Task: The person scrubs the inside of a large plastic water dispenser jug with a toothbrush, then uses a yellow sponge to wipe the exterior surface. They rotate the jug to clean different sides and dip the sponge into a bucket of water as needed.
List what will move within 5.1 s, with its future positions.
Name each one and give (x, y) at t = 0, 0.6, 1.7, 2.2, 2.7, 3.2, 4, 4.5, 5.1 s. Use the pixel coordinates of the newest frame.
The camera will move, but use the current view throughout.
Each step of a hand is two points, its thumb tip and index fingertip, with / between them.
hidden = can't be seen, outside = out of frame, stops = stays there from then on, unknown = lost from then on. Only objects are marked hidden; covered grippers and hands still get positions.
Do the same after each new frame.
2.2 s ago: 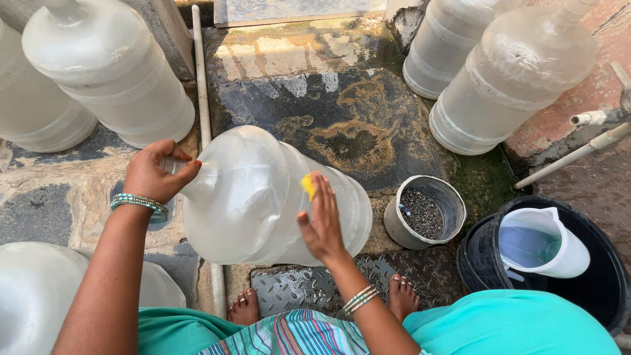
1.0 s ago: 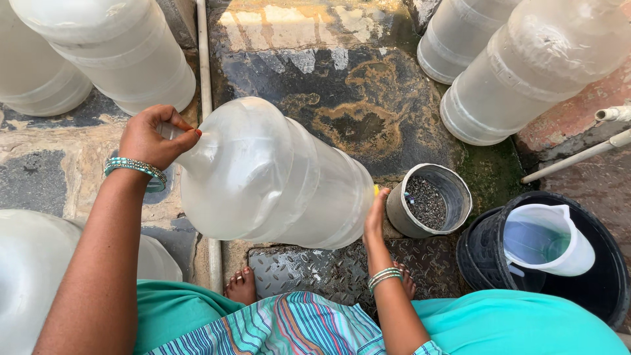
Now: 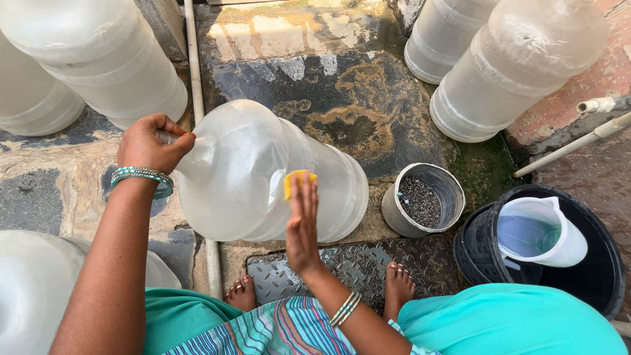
large translucent water jug: (264, 176) (264, 172) (266, 182) (269, 181) (275, 170) (277, 173) (277, 173) (281, 181) (280, 175)
yellow sponge: (298, 183) (319, 180) (361, 185) (337, 177) (304, 201) (304, 135) (277, 175) (291, 121) (335, 175)
left hand: (191, 141)/(179, 142) (186, 140)/(176, 140) (184, 145)/(168, 150) (191, 150)/(175, 145) (216, 142)/(188, 130) (227, 139)/(201, 128) (242, 132)/(228, 127) (260, 140)/(249, 134) (232, 145)/(217, 136)
right hand: (299, 222)/(305, 181) (313, 210)/(325, 178) (366, 191)/(369, 175) (334, 196)/(340, 166) (280, 245)/(303, 192) (323, 153)/(313, 124) (246, 238)/(264, 176) (274, 153)/(281, 115) (322, 204)/(340, 162)

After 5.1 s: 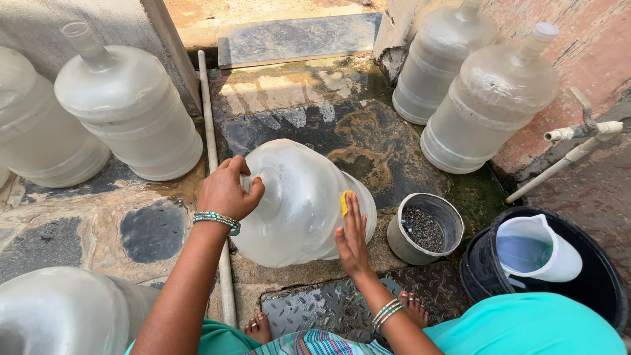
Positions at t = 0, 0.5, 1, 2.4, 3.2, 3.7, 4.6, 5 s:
large translucent water jug: (299, 204) (299, 206) (292, 208) (285, 215) (283, 207) stops
yellow sponge: (346, 202) (350, 205) (330, 201) (367, 216) (310, 206) (352, 203) (382, 222) (307, 199)
left hand: (258, 180)/(244, 174) (254, 194)/(240, 182) (230, 193)/(218, 191) (221, 189)/(208, 190) (225, 184)/(210, 184) (239, 192)/(217, 163) (230, 185)/(209, 181) (230, 182)/(206, 185)
right hand: (337, 227)/(349, 191) (349, 228)/(353, 199) (335, 227)/(336, 194) (360, 222)/(367, 205) (322, 240)/(321, 204) (358, 217)/(357, 197) (400, 213)/(380, 219) (318, 240)/(314, 199)

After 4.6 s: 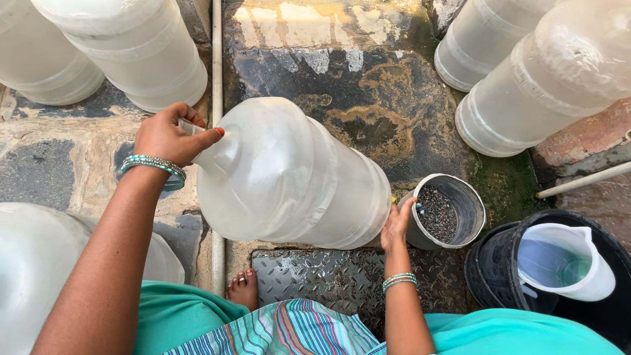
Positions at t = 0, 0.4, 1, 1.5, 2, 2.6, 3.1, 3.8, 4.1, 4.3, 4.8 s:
large translucent water jug: (286, 176) (288, 172) (295, 175) (299, 181) (294, 180) (295, 174) (294, 179) (300, 172) (292, 175) stops
yellow sponge: (393, 200) (310, 170) (327, 179) (335, 138) (325, 151) (328, 156) (309, 154) (266, 200) (362, 185) (342, 188) (386, 181)
left hand: (222, 137)/(198, 128) (223, 134)/(194, 132) (239, 134)/(221, 114) (270, 133)/(254, 125) (268, 132)/(254, 123) (265, 132)/(251, 120) (276, 137)/(266, 121) (265, 127)/(262, 124) (247, 133)/(245, 129) (245, 137)/(227, 137) (222, 130)/(211, 130)
right hand: (417, 195)/(391, 195) (316, 223)/(319, 170) (311, 232)/(335, 177) (337, 178)/(341, 134) (312, 200)/(346, 141) (313, 196)/(338, 145) (292, 193)/(301, 148) (244, 252)/(255, 200) (341, 216)/(367, 173) (336, 231)/(353, 179) (383, 182)/(389, 169)

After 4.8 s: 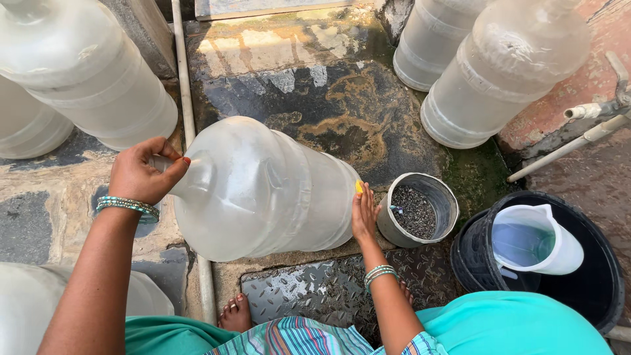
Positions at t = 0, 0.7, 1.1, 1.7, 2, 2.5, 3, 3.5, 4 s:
large translucent water jug: (261, 191) (263, 191) (262, 192) (264, 178) (271, 179) (271, 177) (249, 176) (202, 185) (195, 191)
yellow sponge: (359, 187) (363, 192) (367, 205) (507, 210) hidden hidden hidden hidden hidden
white plastic mug: (535, 240) (535, 240) (535, 240) (535, 240) (528, 241) (549, 236) (453, 191) (349, 230) (359, 232)
left hand: (187, 162)/(177, 163) (185, 167)/(174, 169) (184, 167)/(170, 168) (198, 144)/(184, 142) (220, 138)/(210, 136) (228, 140)/(210, 129) (208, 137)/(192, 131) (150, 162)/(131, 155) (139, 174)/(121, 168)
right hand: (355, 189)/(361, 176) (361, 195)/(369, 183) (361, 197)/(358, 198) (485, 210)/(511, 211) (544, 254)/(573, 236) (580, 246)/(584, 240) (479, 186)/(476, 175) (361, 219)/(363, 216) (356, 219)/(357, 210)

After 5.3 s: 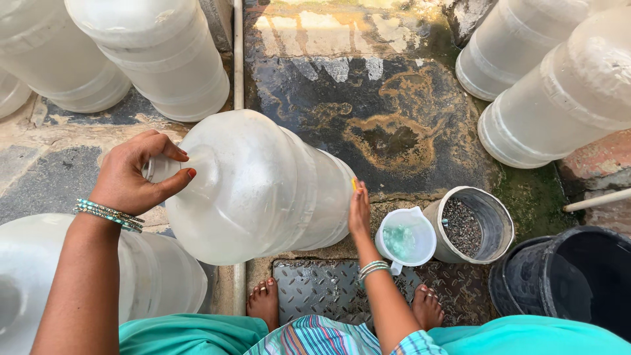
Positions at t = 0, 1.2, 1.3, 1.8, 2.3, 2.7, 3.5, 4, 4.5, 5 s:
large translucent water jug: (254, 189) (255, 198) (254, 195) (254, 194) (256, 189) (263, 189) (271, 186) (278, 189) (271, 184) (268, 181)
yellow sponge: (354, 184) (365, 195) (343, 187) (361, 194) (326, 198) (297, 140) (275, 229) (288, 122) (321, 187) (301, 190)
left hand: (189, 176)/(180, 161) (179, 160)/(164, 157) (178, 157)/(164, 156) (172, 160)/(161, 158) (192, 150)/(178, 145) (215, 144)/(198, 141) (222, 138)/(208, 137) (235, 130)/(221, 132) (201, 142)/(189, 141) (187, 146)/(174, 143)
right hand: (360, 185)/(356, 174) (378, 186)/(367, 180) (342, 190)/(346, 170) (357, 197)/(363, 181) (311, 230)/(329, 187) (325, 173)/(302, 131) (251, 293)/(253, 239) (266, 154)/(275, 118) (304, 228)/(320, 187) (287, 250)/(301, 191)

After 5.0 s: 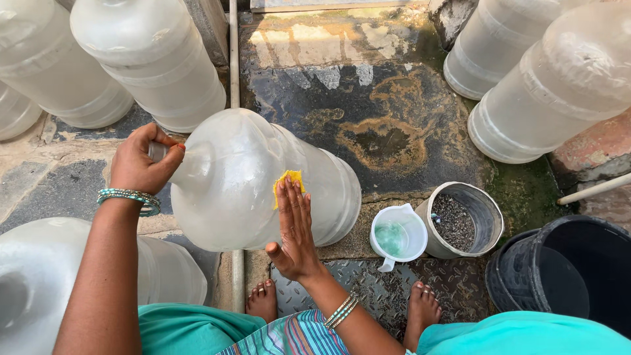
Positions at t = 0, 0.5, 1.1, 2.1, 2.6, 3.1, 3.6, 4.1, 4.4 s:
large translucent water jug: (258, 181) (262, 184) (256, 191) (252, 187) (250, 187) (247, 188) (246, 185) (247, 180) (248, 187)
yellow sponge: (288, 187) (302, 181) (316, 175) (340, 190) (350, 207) (339, 201) (328, 195) (282, 223) (289, 132)
left hand: (181, 150)/(169, 148) (175, 148)/(164, 149) (161, 154)/(150, 155) (158, 157)/(149, 156) (167, 151)/(157, 150) (168, 147)/(156, 149) (174, 145)/(168, 144) (189, 145)/(171, 140) (199, 152)/(184, 146)
right hand: (276, 243)/(289, 189) (383, 187)/(358, 195) (333, 189)/(314, 169) (329, 204)/(340, 181) (333, 218)/(353, 196) (373, 213)/(364, 216) (312, 226)/(332, 191) (264, 273)/(280, 220) (322, 129)/(292, 119)

